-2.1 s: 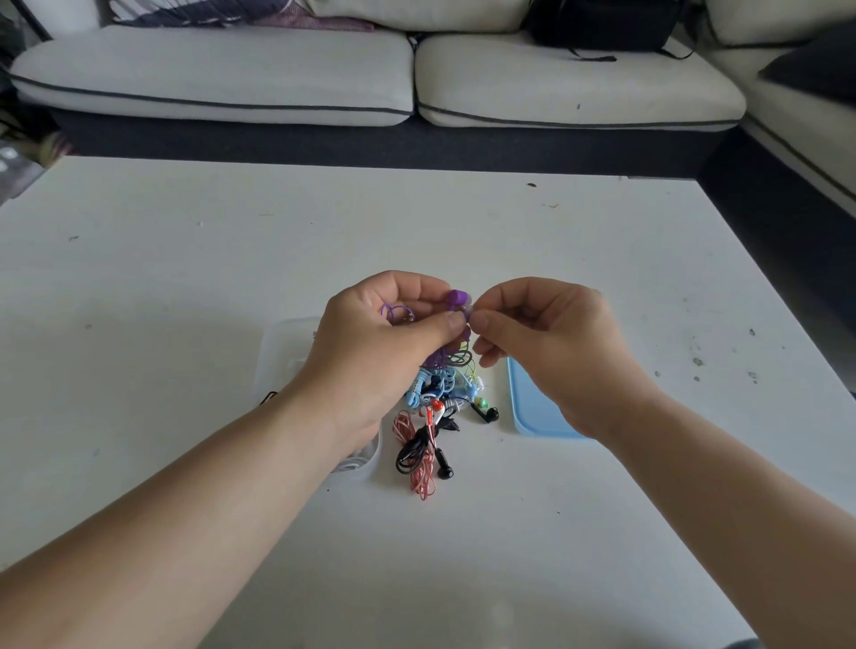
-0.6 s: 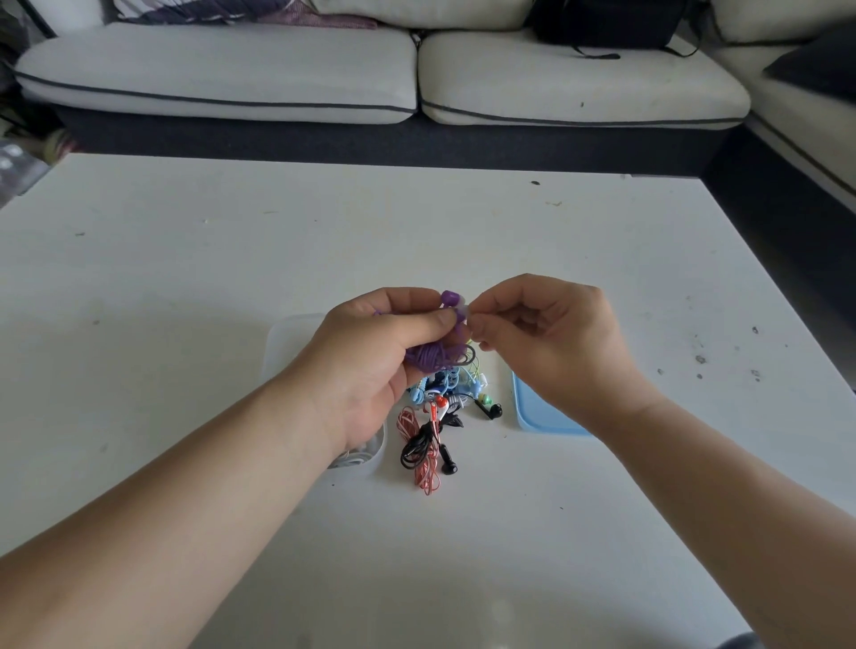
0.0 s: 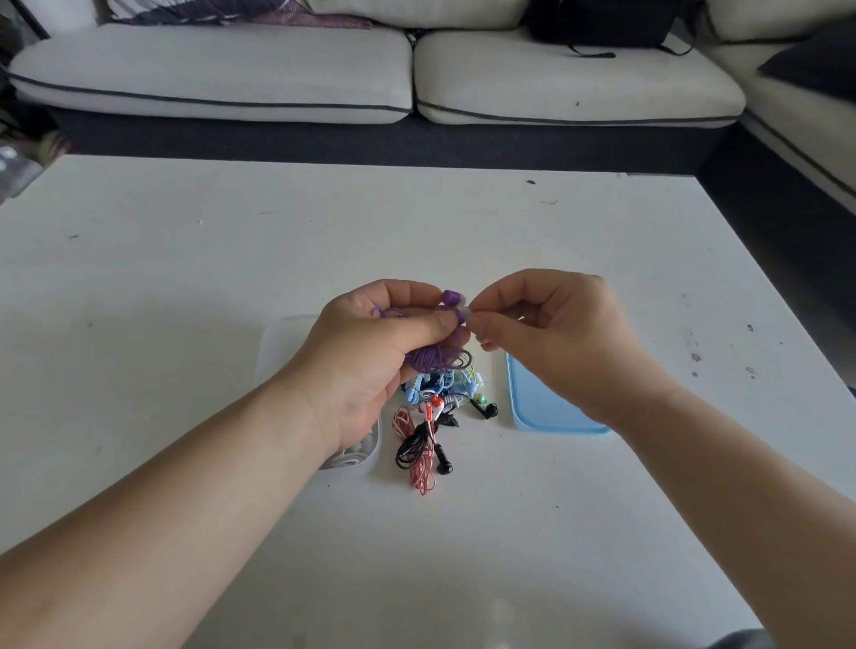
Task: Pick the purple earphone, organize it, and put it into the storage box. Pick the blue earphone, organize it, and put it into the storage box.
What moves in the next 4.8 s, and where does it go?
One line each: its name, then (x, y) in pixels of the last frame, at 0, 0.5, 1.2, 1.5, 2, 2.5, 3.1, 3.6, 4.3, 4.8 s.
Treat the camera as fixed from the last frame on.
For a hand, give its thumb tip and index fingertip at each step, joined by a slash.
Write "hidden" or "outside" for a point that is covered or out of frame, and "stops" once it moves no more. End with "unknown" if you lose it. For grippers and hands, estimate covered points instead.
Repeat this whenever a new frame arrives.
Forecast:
purple earphone: (435, 349) (435, 348) (309, 351) (317, 352) (311, 358) (305, 364) stops
light blue earphone: (436, 387) (436, 387) (436, 387) (436, 387) (436, 387) (450, 377) (487, 333) (502, 337) (504, 365) (516, 382)
left hand: (450, 324)/(448, 305) (454, 325)/(445, 301) (310, 364)/(318, 342) (316, 368)/(319, 315) (325, 359)/(328, 369) (414, 373)/(432, 357) (480, 345)/(519, 320) (537, 319)/(520, 340) (524, 340)/(532, 339) (531, 351)/(539, 345)
right hand: (470, 322)/(478, 320) (481, 320)/(475, 316) (367, 374)/(363, 380) (402, 354)/(395, 353) (474, 340)/(454, 333) (516, 360)/(495, 366) (528, 372)/(506, 328) (535, 364)/(511, 331) (541, 359)/(535, 340) (545, 390)/(550, 395)

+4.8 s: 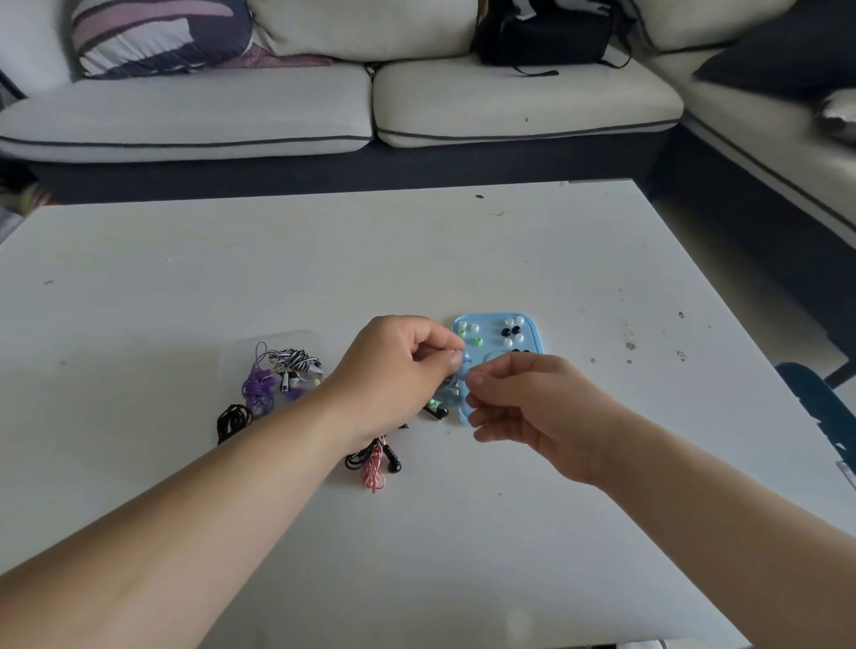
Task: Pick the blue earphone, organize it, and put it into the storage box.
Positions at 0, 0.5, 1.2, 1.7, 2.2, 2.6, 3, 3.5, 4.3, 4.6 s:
light blue earphone: (453, 381) (456, 420) (430, 396) (433, 392) (418, 365) (402, 374) (387, 373) (386, 374) (389, 376) (394, 377)
white ear tip: (519, 321) (519, 321) hidden hidden (477, 289) (441, 301) (421, 296) stops
left hand: (455, 351)/(462, 345) (481, 360)/(492, 359) (451, 336)/(457, 331) (450, 332)/(457, 327) (435, 296)/(441, 283) (417, 306)/(431, 293) (403, 305)/(415, 294) stops
right hand: (469, 385)/(473, 389) (484, 394)/(488, 405) (531, 313)/(525, 320) (540, 317)/(532, 325) (484, 303)/(479, 302) (444, 303)/(428, 309) (427, 305)/(418, 314) (425, 301)/(416, 312) (421, 310)/(419, 320) (422, 308)/(418, 313)

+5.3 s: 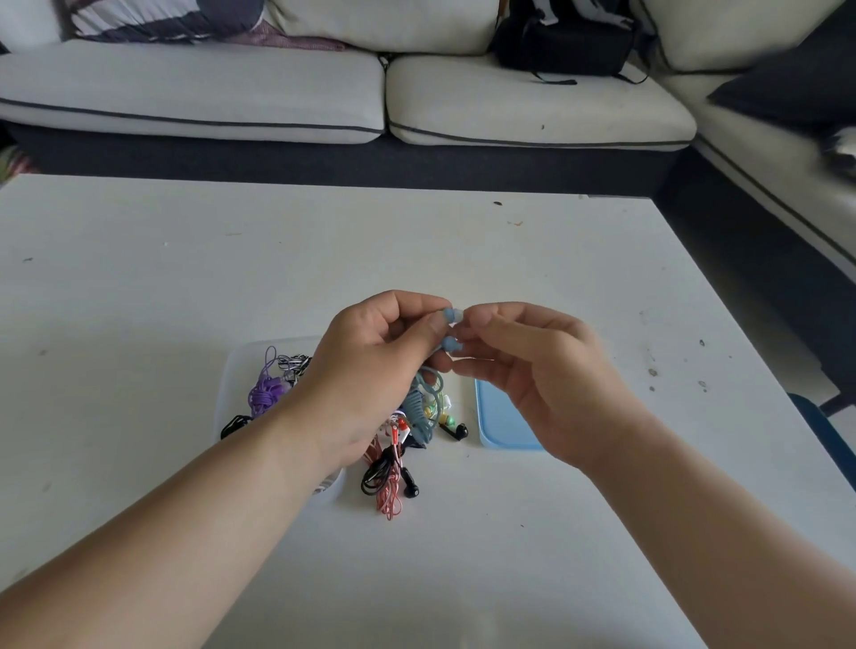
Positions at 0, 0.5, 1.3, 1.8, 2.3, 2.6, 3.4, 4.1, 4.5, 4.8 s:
light blue earphone: (424, 399) (430, 403) (440, 398) (435, 378) (426, 377) (429, 372) (428, 376) (431, 376) (428, 381) (433, 392)
white ear tip: (457, 316) (467, 327) (467, 328) (453, 312) (445, 307) (449, 303) (449, 309) (452, 310) (451, 315) (462, 334)
white ear tip: hidden hidden hidden hidden (457, 326) (464, 321) (455, 327) (457, 326) (454, 333) (465, 349)
left hand: (444, 321)/(450, 312) (451, 330)/(460, 322) (458, 353)/(459, 328) (446, 337)/(441, 309) (437, 333)/(430, 300) (440, 331)/(431, 296) (437, 336)/(430, 303) (438, 335)/(430, 305) (436, 339)/(429, 306) (442, 357)/(438, 320)
right hand: (477, 328)/(465, 332) (475, 327)/(469, 332) (550, 346)/(540, 349) (511, 313)/(512, 308) (463, 338)/(459, 327) (474, 336)/(463, 331) (463, 342)/(455, 341) (463, 337)/(453, 335) (463, 340)/(444, 342) (468, 361)/(451, 352)

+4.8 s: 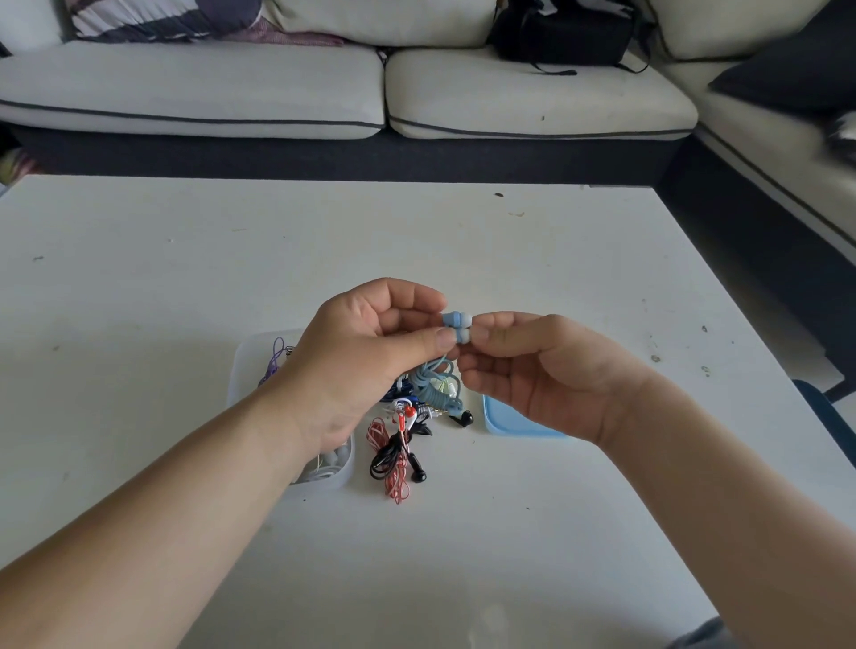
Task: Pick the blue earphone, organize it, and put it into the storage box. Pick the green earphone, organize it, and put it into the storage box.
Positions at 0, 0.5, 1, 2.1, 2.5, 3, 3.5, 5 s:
light blue earphone: (439, 377) (430, 372) (427, 376) (295, 423) (284, 416) (270, 407) hidden hidden
green earphone: (445, 402) (445, 402) (445, 402) (445, 402) (445, 402) (439, 378) (461, 349) (464, 387)
white ear tip: (469, 335) (459, 327) (451, 334) hidden hidden hidden hidden hidden
left hand: (448, 342)/(443, 307) (441, 334)/(432, 300) (439, 339)/(430, 308) (283, 371)/(295, 360) (301, 416)/(319, 416) (424, 352)/(420, 343) (446, 352)/(435, 343) (481, 306)/(484, 329)
right hand: (473, 346)/(456, 338) (465, 328)/(450, 339) (456, 351)/(450, 343) (357, 389)/(356, 402) (426, 345)/(413, 345) (484, 360)/(463, 366) (473, 416)/(479, 438) (534, 330)/(523, 331)

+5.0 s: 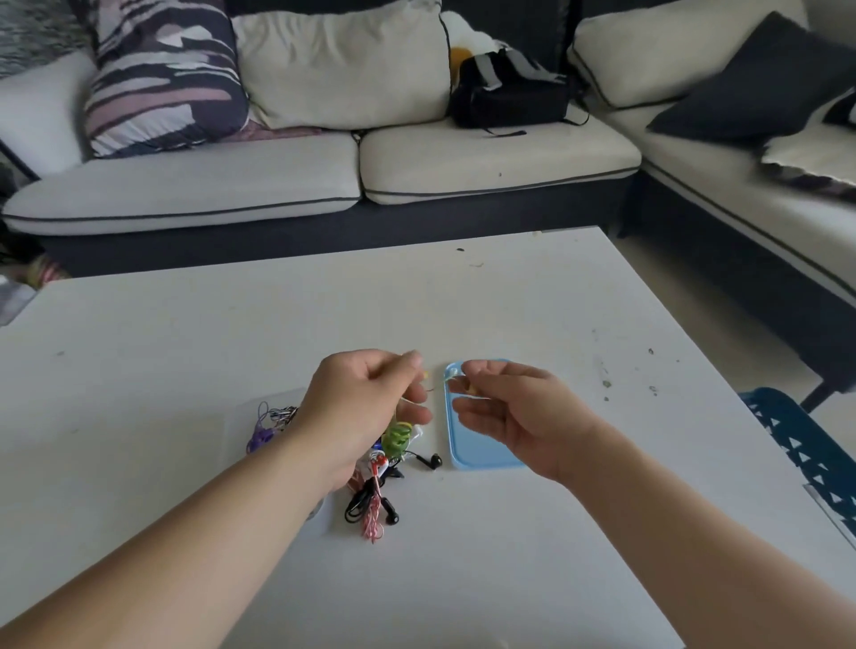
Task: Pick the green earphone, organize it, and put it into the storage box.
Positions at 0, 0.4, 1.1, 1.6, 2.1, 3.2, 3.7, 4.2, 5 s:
green earphone: (399, 431) (405, 433) (405, 444) (410, 432) (402, 429) (361, 427) (351, 420) (363, 403) (366, 409)
green ear tip: hidden hidden hidden hidden hidden (423, 360) (411, 343) (412, 336) (405, 335)
left hand: (416, 360)/(422, 379) (404, 374)/(421, 349) (427, 368)/(432, 365) (427, 365)/(428, 355) (426, 373)/(430, 367) (395, 369)/(397, 355) (384, 348)/(391, 334) (388, 340)/(395, 331) (388, 339)/(394, 333)
right hand: (468, 374)/(461, 375) (467, 390)/(461, 376) (481, 356)/(475, 352) (450, 392)/(451, 387) (470, 365)/(473, 374) (429, 362)/(433, 359) (418, 351)/(404, 355) (416, 343)/(407, 350) (419, 343)/(410, 349)

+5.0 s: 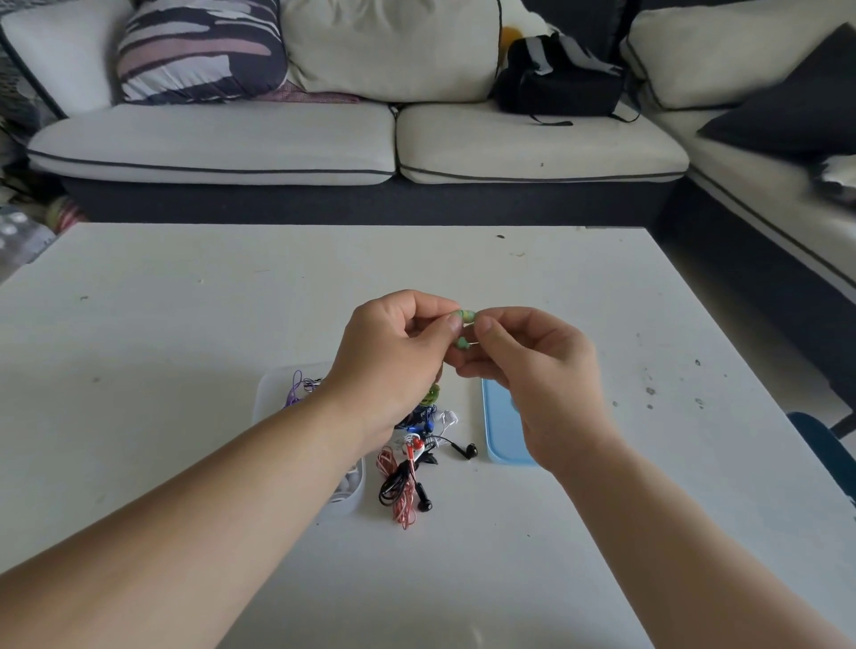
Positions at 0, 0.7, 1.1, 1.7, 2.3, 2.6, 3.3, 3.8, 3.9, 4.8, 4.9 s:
green earphone: (432, 389) (434, 390) (436, 390) (428, 387) (428, 380) (432, 382) (425, 380) (423, 388) (421, 394) (405, 412) (406, 413)
green ear tip: (471, 316) (471, 317) (465, 322) (450, 317) (463, 307) (469, 309) (457, 310) (457, 315) (456, 320) (437, 346) (440, 348)
green ear tip: hidden (493, 370) (481, 355) (466, 334) (469, 318) (474, 318) (461, 322) (466, 329) (462, 334) (441, 359) (444, 361)
left hand: (452, 318)/(459, 312) (458, 336)/(461, 316) (455, 344)/(456, 321) (443, 340)/(443, 313) (456, 326)/(449, 296) (462, 329)/(454, 300) (452, 324)/(443, 305) (450, 336)/(443, 312) (447, 341)/(440, 314) (431, 365)/(426, 343) (433, 366)/(428, 345)
right hand: (485, 326)/(475, 331) (521, 325)/(518, 330) (501, 367)/(501, 376) (480, 339)/(478, 342) (479, 326)/(465, 328) (483, 328)/(473, 328) (470, 335)/(457, 329) (472, 333)/(452, 333) (469, 338)/(447, 338) (452, 363)/(446, 366) (455, 362)/(448, 365)

